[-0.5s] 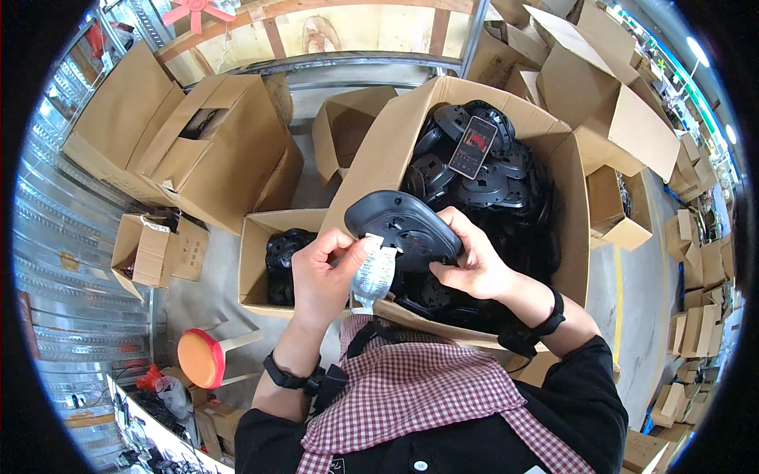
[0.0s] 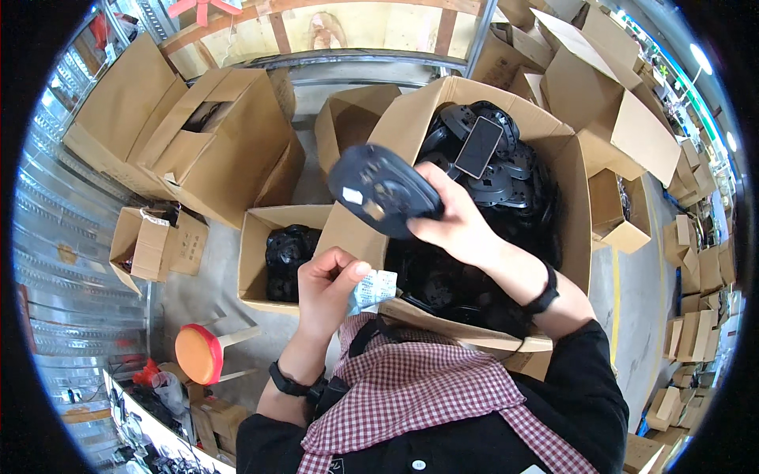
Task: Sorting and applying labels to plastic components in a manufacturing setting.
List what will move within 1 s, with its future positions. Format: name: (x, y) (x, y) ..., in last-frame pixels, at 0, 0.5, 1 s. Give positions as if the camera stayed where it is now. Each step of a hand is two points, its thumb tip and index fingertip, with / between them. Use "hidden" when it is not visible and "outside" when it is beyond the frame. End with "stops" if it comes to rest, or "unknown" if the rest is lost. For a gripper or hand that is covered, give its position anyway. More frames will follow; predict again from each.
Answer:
pale blue label sheet: (371, 290) (368, 282) (374, 270)
right hand: (409, 235)/(394, 187) (380, 285)/(380, 271) (473, 193)/(470, 190)

